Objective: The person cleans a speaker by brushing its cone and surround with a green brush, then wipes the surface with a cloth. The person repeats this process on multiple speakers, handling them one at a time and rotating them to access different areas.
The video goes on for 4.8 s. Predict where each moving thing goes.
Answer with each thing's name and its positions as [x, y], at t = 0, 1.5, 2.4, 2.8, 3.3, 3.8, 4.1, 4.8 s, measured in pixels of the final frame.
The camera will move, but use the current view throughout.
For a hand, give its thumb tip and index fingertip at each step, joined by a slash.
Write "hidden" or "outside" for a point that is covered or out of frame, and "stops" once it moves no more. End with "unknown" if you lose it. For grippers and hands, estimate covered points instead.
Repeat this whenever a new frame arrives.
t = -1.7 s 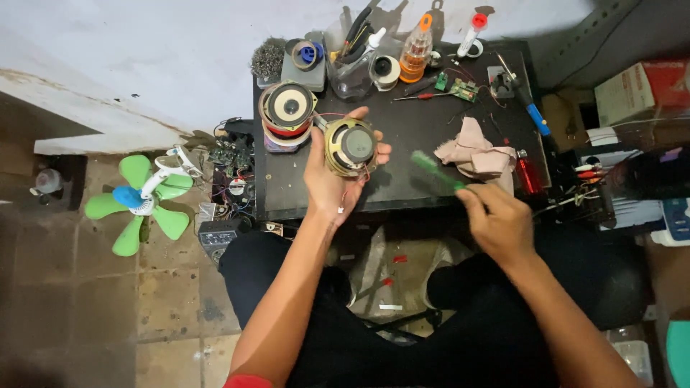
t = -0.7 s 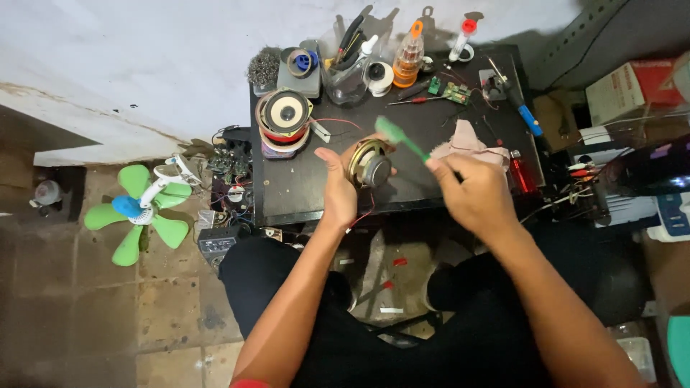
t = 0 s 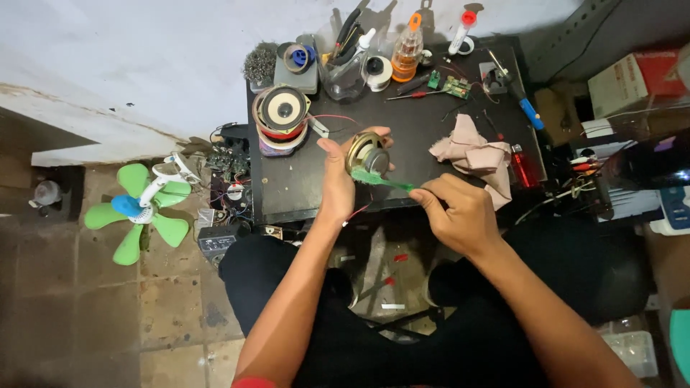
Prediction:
small speaker with cream cone and brass frame: [368, 157] [361, 163] [379, 165] [370, 160] [395, 172] [396, 178] [398, 175] [400, 168]
green toothbrush: [403, 186] [417, 142] stops
pale pink cloth: [474, 155] [399, 163] [408, 167] [386, 159] [413, 191] [413, 193] [414, 185] [419, 155]
left hand: [316, 139]/[385, 132] [326, 139]/[379, 142] [341, 134]/[384, 135] [342, 146]/[388, 129] [378, 194]/[400, 130] [385, 194]/[404, 134] [387, 187]/[410, 140] [387, 170]/[413, 144]
right hand: [411, 187]/[419, 197] [408, 177]/[400, 158] [419, 159]/[411, 146] [385, 160]/[378, 153] [416, 140]/[408, 141] [408, 164]/[402, 164] [411, 176]/[403, 171] [406, 180]/[397, 178]

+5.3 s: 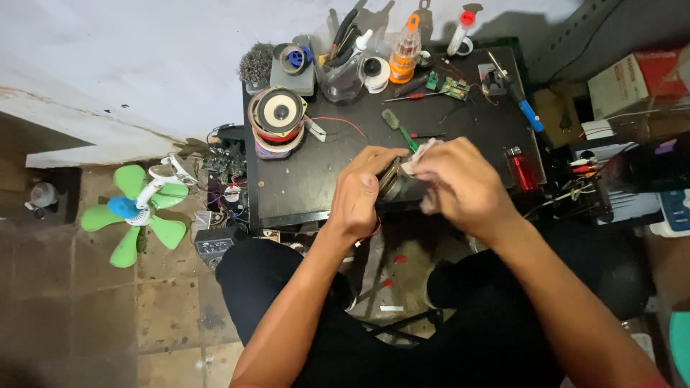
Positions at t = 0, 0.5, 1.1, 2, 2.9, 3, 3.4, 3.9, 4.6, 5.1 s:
small speaker with cream cone and brass frame: [396, 180] [391, 175] [370, 170] [365, 164] [349, 152] [357, 148] [384, 168] [409, 173] [395, 180] [363, 178]
pale pink cloth: [422, 160] [402, 169] [387, 207] [392, 179] [490, 156] [488, 165] stops
left hand: [367, 170]/[407, 152] [366, 167]/[407, 156] [324, 163]/[388, 141] [330, 135]/[380, 132] [320, 134]/[355, 115] [337, 136]/[350, 115] [414, 177]/[380, 148] [379, 149]/[387, 153] [382, 155]/[402, 169] [338, 139]/[367, 160]
right hand: [420, 174]/[413, 173] [398, 202]/[381, 194] [395, 170]/[390, 171] [399, 167]/[396, 161] [436, 165]/[444, 157] [422, 172]/[431, 158] [397, 201]/[402, 167] [420, 184]/[405, 180] [404, 188]/[395, 201] [409, 215]/[402, 215]

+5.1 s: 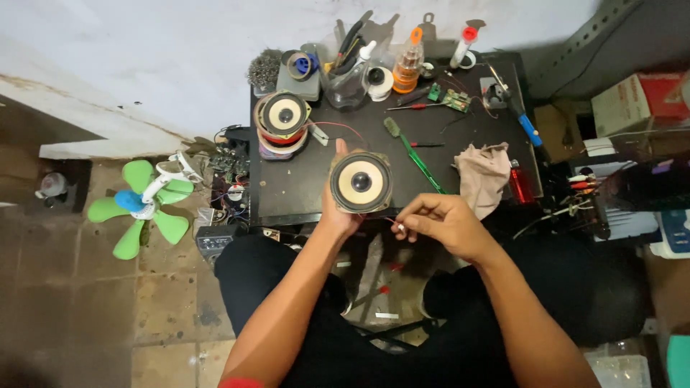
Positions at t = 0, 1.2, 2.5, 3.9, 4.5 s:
small speaker with cream cone and brass frame: [361, 182] [341, 173] [364, 175] stops
green toothbrush: [415, 157] [413, 158] [424, 160] [418, 217] [434, 192]
left hand: [339, 143]/[365, 165] [312, 141]/[343, 160] [381, 162]/[371, 148] [375, 171]/[377, 158] [379, 179]/[375, 156]
right hand: [404, 220]/[397, 220] [424, 185]/[423, 178] [392, 175]/[393, 164] [439, 222]/[433, 203] [450, 200]/[447, 185]

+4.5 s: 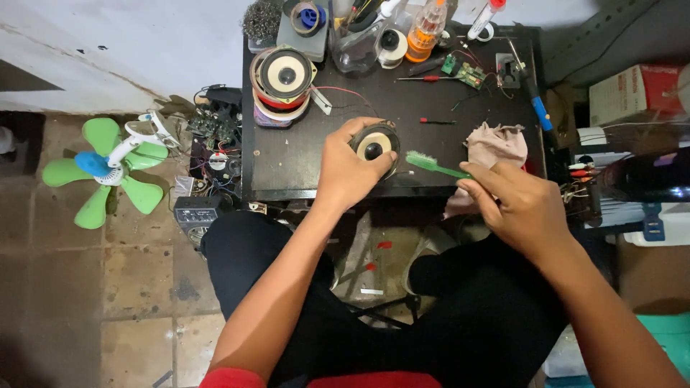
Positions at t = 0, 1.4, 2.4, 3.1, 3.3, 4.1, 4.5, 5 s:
small speaker with cream cone and brass frame: [375, 150] [381, 157] [400, 157] [401, 171] [398, 171] [400, 166] [399, 163] [391, 162]
green toothbrush: [455, 172] [448, 174] [449, 145] [453, 145] [454, 145] [454, 146] [448, 151] [454, 171]
left hand: [392, 155]/[388, 129] [387, 161]/[399, 135] [416, 150]/[409, 132] [418, 176]/[409, 154] [412, 173]/[406, 155] [414, 166]/[408, 149] [414, 162]/[407, 144] [402, 163]/[399, 144]
right hand: [464, 182]/[463, 166] [463, 178]/[459, 167] [433, 165]/[428, 165] [432, 165]/[430, 166] [431, 163]/[430, 163] [427, 169]/[423, 166] [419, 173]/[419, 165] [464, 177]/[466, 167]

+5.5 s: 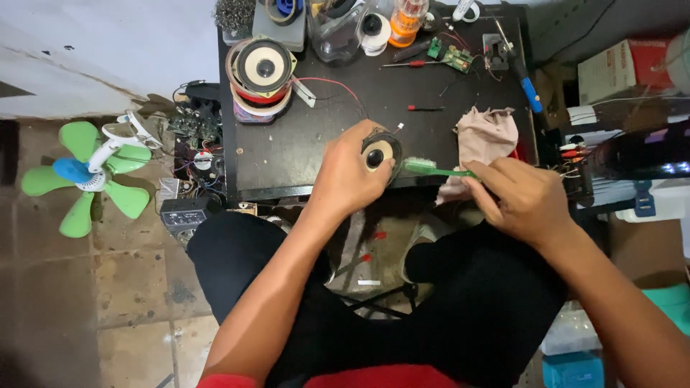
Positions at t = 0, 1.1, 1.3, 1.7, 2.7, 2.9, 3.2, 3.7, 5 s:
small speaker with cream cone and brass frame: [378, 157] [381, 158] [379, 156] [374, 154] [382, 156] [373, 151] [377, 154] [360, 141] [379, 153]
green toothbrush: [453, 172] [429, 204] [438, 200] [455, 174] [417, 179] [415, 183] [423, 180] [435, 191] [435, 120]
left hand: [388, 160]/[390, 144] [389, 155]/[393, 142] [392, 158]/[390, 141] [387, 153]/[386, 139] [391, 150]/[387, 143] [382, 147]/[376, 138] [387, 148]/[382, 141] [373, 134]/[363, 128] [395, 134]/[377, 139]
right hand: [470, 175]/[468, 164] [436, 208]/[431, 199] [447, 204]/[441, 196] [461, 183]/[461, 173] [419, 190]/[419, 182] [419, 195]/[418, 187] [426, 192]/[424, 181] [440, 203]/[439, 193] [413, 141]/[410, 146]

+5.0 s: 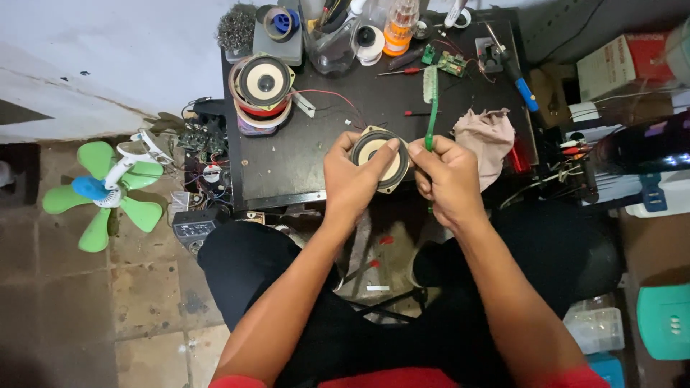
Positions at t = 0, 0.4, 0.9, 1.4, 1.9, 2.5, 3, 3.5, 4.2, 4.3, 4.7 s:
small speaker with cream cone and brass frame: [378, 160] [376, 160] [376, 162] [380, 167] [386, 172] [373, 165] [374, 164] [366, 155] [384, 154] [388, 157] [389, 168]
green toothbrush: [431, 125] [425, 149] [428, 180] [424, 190] [425, 179] [419, 199] [427, 187] [416, 206] [443, 151] [442, 143] [437, 128]
left hand: [393, 141]/[376, 146] [381, 144]/[371, 145] [382, 147]/[370, 144] [387, 158]/[377, 150] [391, 164]/[383, 157] [379, 153]/[369, 147] [382, 151]/[374, 144] [372, 145]/[364, 138] [401, 147]/[384, 132] [412, 153]/[393, 135] [406, 164]/[390, 146]
right hand: [411, 146]/[408, 152] [432, 161]/[419, 177] [439, 190]/[429, 183] [432, 202]/[429, 191] [432, 189]/[431, 180] [427, 216]/[424, 205] [434, 203]/[431, 193] [426, 220]/[417, 210] [428, 169]/[421, 164] [424, 162]/[419, 158] [419, 155]/[417, 153]

